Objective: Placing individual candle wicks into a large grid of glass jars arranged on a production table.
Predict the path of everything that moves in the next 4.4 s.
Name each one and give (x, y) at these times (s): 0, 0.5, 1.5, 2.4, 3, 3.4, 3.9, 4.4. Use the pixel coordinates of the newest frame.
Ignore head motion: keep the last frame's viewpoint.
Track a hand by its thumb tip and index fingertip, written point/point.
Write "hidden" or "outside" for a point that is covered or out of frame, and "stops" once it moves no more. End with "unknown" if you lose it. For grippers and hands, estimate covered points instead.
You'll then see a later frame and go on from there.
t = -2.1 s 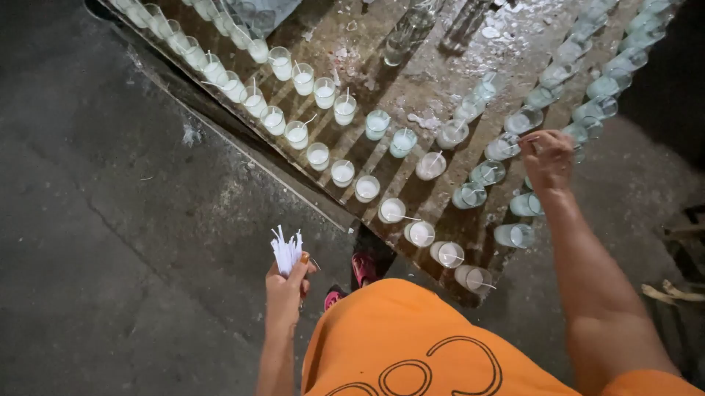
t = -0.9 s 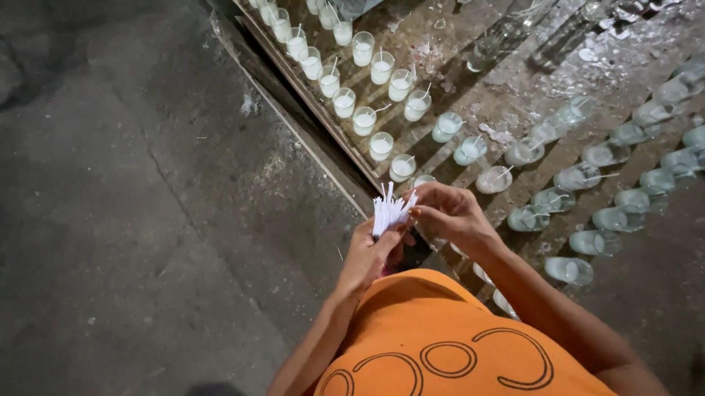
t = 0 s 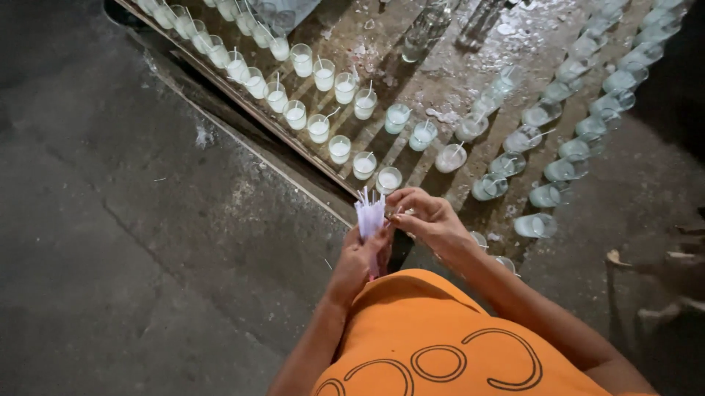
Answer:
bundle of white wicks: (370, 217) (385, 224) (367, 228) (389, 222) (348, 201) (368, 201) (352, 216) (353, 211)
single white wick: (389, 217) (436, 210) (545, 226) (553, 224) stops
single white wick: hidden hidden hidden hidden (382, 185) (408, 189) (568, 106) (550, 108)
left hand: (385, 226)/(386, 232) (398, 236)/(398, 241) (381, 239)/(376, 253) (401, 234)/(394, 226) (371, 228)/(371, 220) (384, 208)/(380, 202) (367, 227)/(366, 229) (369, 220)/(372, 221)
right hand: (390, 220)/(393, 218) (449, 229)/(445, 221) (550, 226)/(553, 230) (390, 236)/(394, 233) (373, 197)/(377, 197) (400, 202)/(397, 205) (584, 103)/(583, 103) (550, 105)/(556, 105)

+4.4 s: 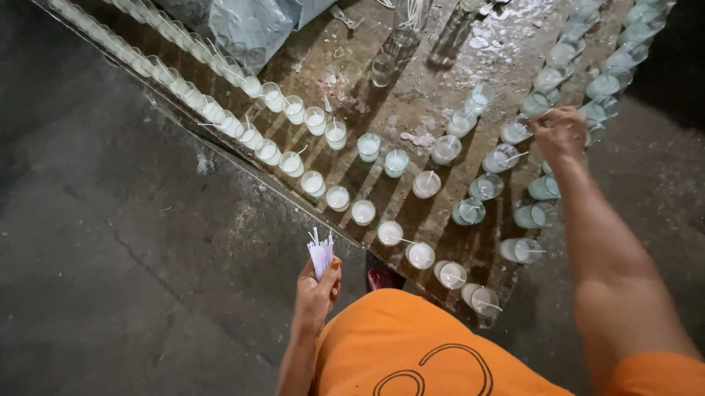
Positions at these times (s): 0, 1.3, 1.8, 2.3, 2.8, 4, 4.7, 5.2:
bundle of white wicks: (321, 254) (380, 264) (368, 303) (405, 277) (396, 278) (450, 265) (452, 261) (451, 273)
single white wick: hidden hidden (390, 318) (524, 247) (561, 215) (546, 212) stops
left hand: (337, 263)/(340, 263) (390, 280)/(389, 268) (380, 319)/(383, 322) (419, 295)/(421, 294) (408, 291)/(411, 286) (460, 288)/(467, 274) (471, 286)/(461, 276) (465, 296)/(465, 278)
right hand: (528, 120)/(535, 119) (383, 281)/(386, 274) (394, 312)/(395, 309) (554, 241)/(550, 242) (572, 211)/(574, 213) (467, 277)/(470, 270) (455, 286)/(458, 277) (463, 282)/(465, 280)

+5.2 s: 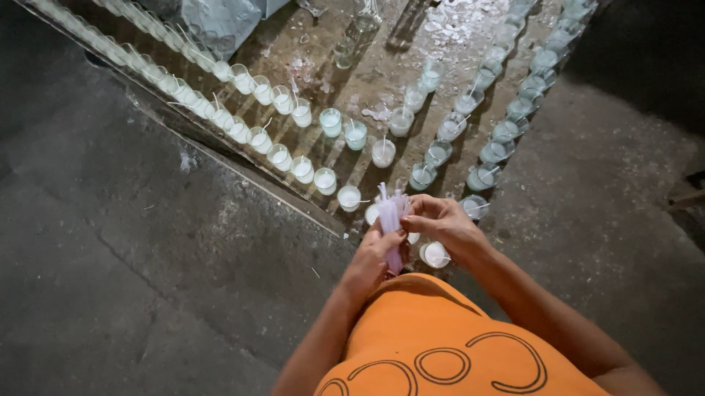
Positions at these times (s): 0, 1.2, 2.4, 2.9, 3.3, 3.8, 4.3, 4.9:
bundle of white wicks: (391, 218) (384, 214) (445, 240) (427, 209) (459, 174) (484, 153) (502, 135) (495, 141)
single white wick: hidden hidden (469, 240) (558, 125) (526, 118) stops
left hand: (403, 237)/(405, 222) (402, 224)/(402, 225) (455, 258)/(461, 247) (442, 218)/(443, 218) (475, 179)/(475, 181) (502, 165)/(500, 162) (519, 153)/(501, 127) (520, 146)/(516, 145)
right hand: (401, 224)/(404, 223) (519, 143)/(519, 142) (459, 249)/(456, 245) (567, 122)/(570, 120) (531, 119)/(530, 117) (528, 117)/(533, 102) (504, 153)/(504, 150) (521, 138)/(518, 140)

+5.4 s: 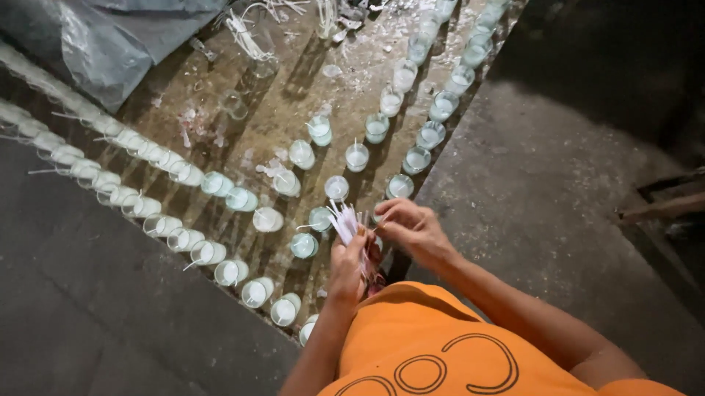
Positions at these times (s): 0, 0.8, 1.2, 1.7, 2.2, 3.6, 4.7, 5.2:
bundle of white wicks: (346, 224) (316, 235) (328, 228) (348, 248) (259, 295) (274, 252) (286, 238) (304, 219)
single white wick: (374, 228) (424, 153) (421, 156) stops
single white wick: hidden hidden hidden (387, 225) (393, 135) (430, 133) stops
single white wick: hidden hidden hidden hidden hidden (280, 249) (445, 120) (439, 101)
left hand: (364, 230)/(367, 234) (332, 234)/(332, 236) (351, 235)/(351, 235) (363, 257)/(363, 266) (278, 300)/(280, 303) (290, 262)/(295, 263) (307, 238)/(313, 255) (322, 223)/(328, 244)
right hand: (379, 229)/(379, 229) (426, 154)/(426, 151) (409, 177)/(402, 180) (381, 230)/(377, 226) (404, 130)/(406, 131) (282, 255)/(283, 257) (445, 125)/(445, 125) (435, 128)/(440, 108)

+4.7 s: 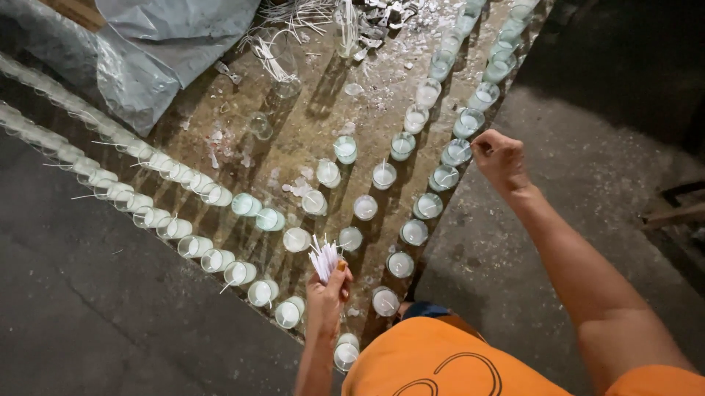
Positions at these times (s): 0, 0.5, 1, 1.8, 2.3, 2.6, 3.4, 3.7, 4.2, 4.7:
bundle of white wicks: (324, 262) (342, 245) (358, 243) (328, 248) (339, 243) (346, 252) (329, 262) (328, 263) (341, 261) (397, 291)
single white wick: (474, 140) (470, 123) (470, 123) (470, 123) (470, 123) (470, 123) (470, 123) (470, 123) hidden hidden
single white wick: hidden hidden (398, 215) (416, 113) stops
single white wick: hidden hidden hidden hidden hidden (366, 243) (487, 114) (484, 112) (476, 118) (468, 123)
left hand: (344, 262)/(350, 278) (360, 248)/(366, 269) (374, 254)/(380, 247) (347, 249)/(353, 256) (356, 249)/(366, 251) (363, 264)/(372, 256) (347, 267)/(354, 273) (346, 266)/(352, 269) (359, 267)/(366, 267) (412, 305)/(418, 291)
right hand: (474, 144)/(474, 144) (465, 149)/(471, 130) (417, 194)/(409, 194) (425, 108)/(422, 113) (369, 216)/(366, 219) (361, 250)/(363, 254) (489, 117)/(487, 114) (485, 116)/(483, 114) (477, 133)/(482, 131) (414, 294)/(413, 295)

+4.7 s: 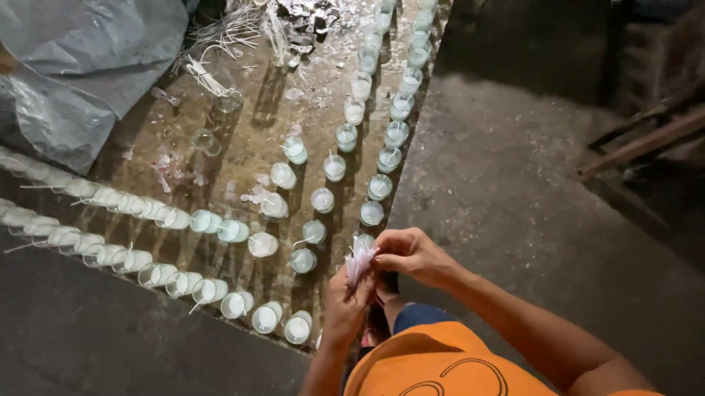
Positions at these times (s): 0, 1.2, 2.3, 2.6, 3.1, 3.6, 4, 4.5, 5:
bundle of white wicks: (359, 262) (355, 178) (330, 193) (325, 196) (327, 175) (359, 165) (364, 164) (376, 158) (445, 77)
single white wick: (373, 253) (414, 68) hidden hidden (414, 70) stops
left hand: (374, 270)/(379, 258) (372, 177)/(378, 179) (348, 194)/(354, 196) (342, 197)/(348, 196) (344, 172)/(352, 175) (374, 167)/(380, 163) (378, 166)/(383, 162) (390, 164)/(391, 155) (460, 80)/(463, 78)
right hand: (373, 259)/(372, 260) (415, 70)/(414, 71) (371, 67)/(373, 71) (366, 76)/(364, 79) (361, 80)/(367, 75) (376, 148)/(381, 153) (379, 149)/(381, 153) (396, 144)/(396, 147) (471, 51)/(466, 56)

